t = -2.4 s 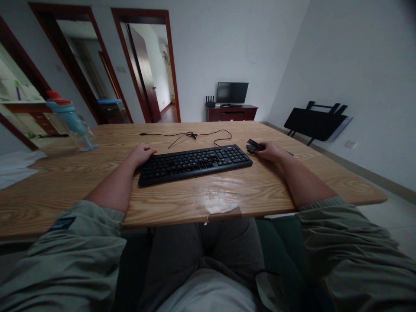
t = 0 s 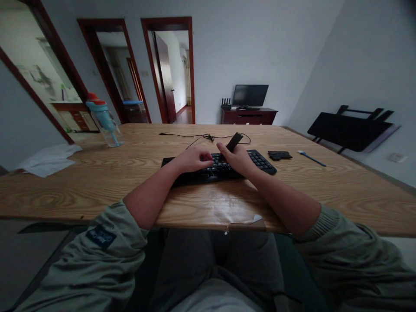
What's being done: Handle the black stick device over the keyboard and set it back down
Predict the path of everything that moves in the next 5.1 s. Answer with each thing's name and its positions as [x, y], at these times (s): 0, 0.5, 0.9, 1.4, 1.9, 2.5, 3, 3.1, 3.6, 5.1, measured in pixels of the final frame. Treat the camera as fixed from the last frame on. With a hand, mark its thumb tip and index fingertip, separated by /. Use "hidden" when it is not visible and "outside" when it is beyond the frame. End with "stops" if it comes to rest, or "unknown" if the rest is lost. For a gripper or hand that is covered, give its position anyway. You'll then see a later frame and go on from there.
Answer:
black stick tool: [233, 144] [231, 146] [232, 145] [230, 146] [231, 147] [230, 150] [223, 145] [228, 146] [225, 145] hidden
left hand: [212, 163]/[211, 163] [211, 167]/[211, 166] [210, 168]/[210, 169] [210, 169]/[210, 170] [209, 171]/[211, 171] [211, 170]/[212, 173] [210, 171]/[212, 172] [203, 161]/[203, 161] [174, 142]/[174, 147] [177, 148]/[174, 154]
right hand: [218, 144]/[225, 156] [214, 152]/[223, 160] [216, 151]/[225, 160] [215, 154]/[221, 161] [215, 153]/[222, 163] [214, 159]/[220, 164] [212, 145]/[214, 152] [212, 146]/[216, 154] [211, 148]/[215, 156] unknown

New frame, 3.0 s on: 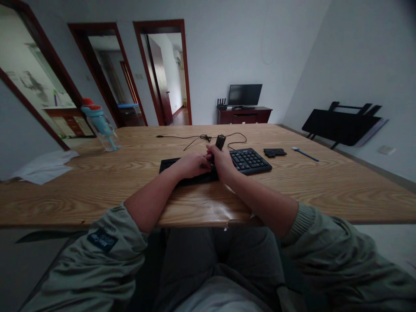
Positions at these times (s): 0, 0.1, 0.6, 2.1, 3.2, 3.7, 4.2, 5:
black stick tool: [219, 145] [225, 146] [221, 145] hidden hidden [283, 151] stops
left hand: [208, 171]/[210, 172] [201, 161]/[201, 162] [172, 144]/[172, 149] [174, 150]/[172, 156] stops

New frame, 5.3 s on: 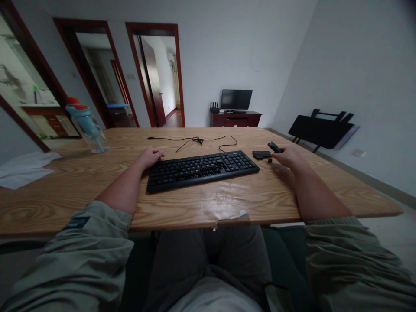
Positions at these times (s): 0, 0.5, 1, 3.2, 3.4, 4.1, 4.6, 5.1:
black stick tool: [275, 147] [272, 148] [270, 150] [268, 151] [268, 150] [268, 151] [278, 134] [212, 143]
left hand: [164, 152]/[164, 158] [164, 152]/[164, 158] [165, 153]/[164, 158] [165, 153]/[164, 158] [164, 153]/[164, 158] [165, 153]/[164, 158] [167, 154]/[166, 159] [181, 157]/[179, 158]
right hand: [271, 157]/[272, 156] [269, 157]/[270, 155] [267, 159]/[268, 160] [266, 162]/[266, 160] [267, 162]/[266, 160] [265, 161]/[266, 159] [267, 138]/[267, 142] [198, 148]/[208, 158]

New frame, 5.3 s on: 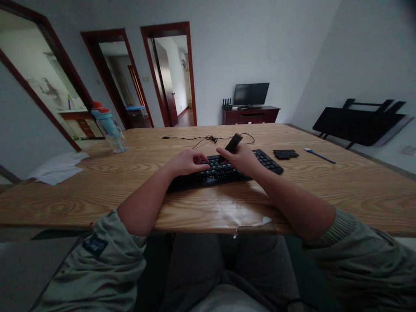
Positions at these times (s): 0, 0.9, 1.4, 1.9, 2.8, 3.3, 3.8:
black stick tool: [233, 144] [230, 152] [231, 151] [232, 149] [226, 145] [219, 145] [209, 145]
left hand: [209, 167]/[207, 164] [210, 169]/[207, 165] [211, 171]/[210, 170] [212, 176]/[211, 173] [209, 170]/[207, 171] [185, 148]/[183, 154] [184, 151]/[182, 157]
right hand: [217, 151]/[229, 160] [218, 157]/[220, 160] [216, 155]/[220, 161] [215, 153]/[220, 160] [211, 149]/[214, 156] [206, 152]/[212, 159] [201, 152]/[206, 159]

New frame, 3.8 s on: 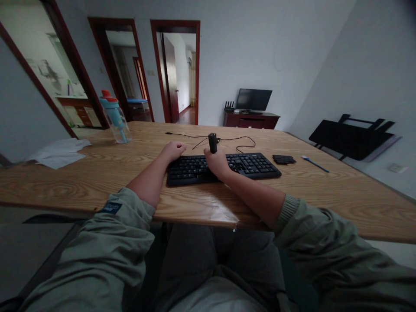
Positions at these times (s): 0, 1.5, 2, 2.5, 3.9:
black stick tool: [213, 144] [332, 137] [323, 145] hidden [291, 155]
small black keycap: hidden hidden [295, 166] [287, 165] [286, 166]
right hand: [204, 150]/[209, 156] [300, 137]/[308, 145] [303, 142]/[305, 151] unknown

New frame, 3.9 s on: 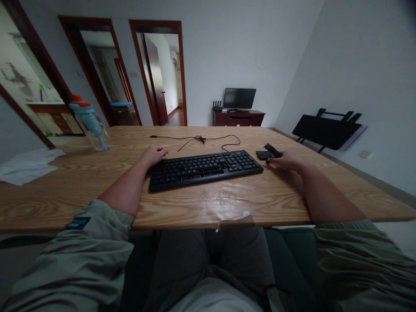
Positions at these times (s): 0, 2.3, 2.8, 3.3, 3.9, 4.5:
black stick tool: [273, 151] [281, 151] [281, 149] [281, 146] [254, 153] [252, 158]
small black keycap: [268, 162] [277, 164] [280, 166] [273, 160] hidden hidden
right hand: [269, 162]/[272, 163] [276, 161]/[280, 163] unknown

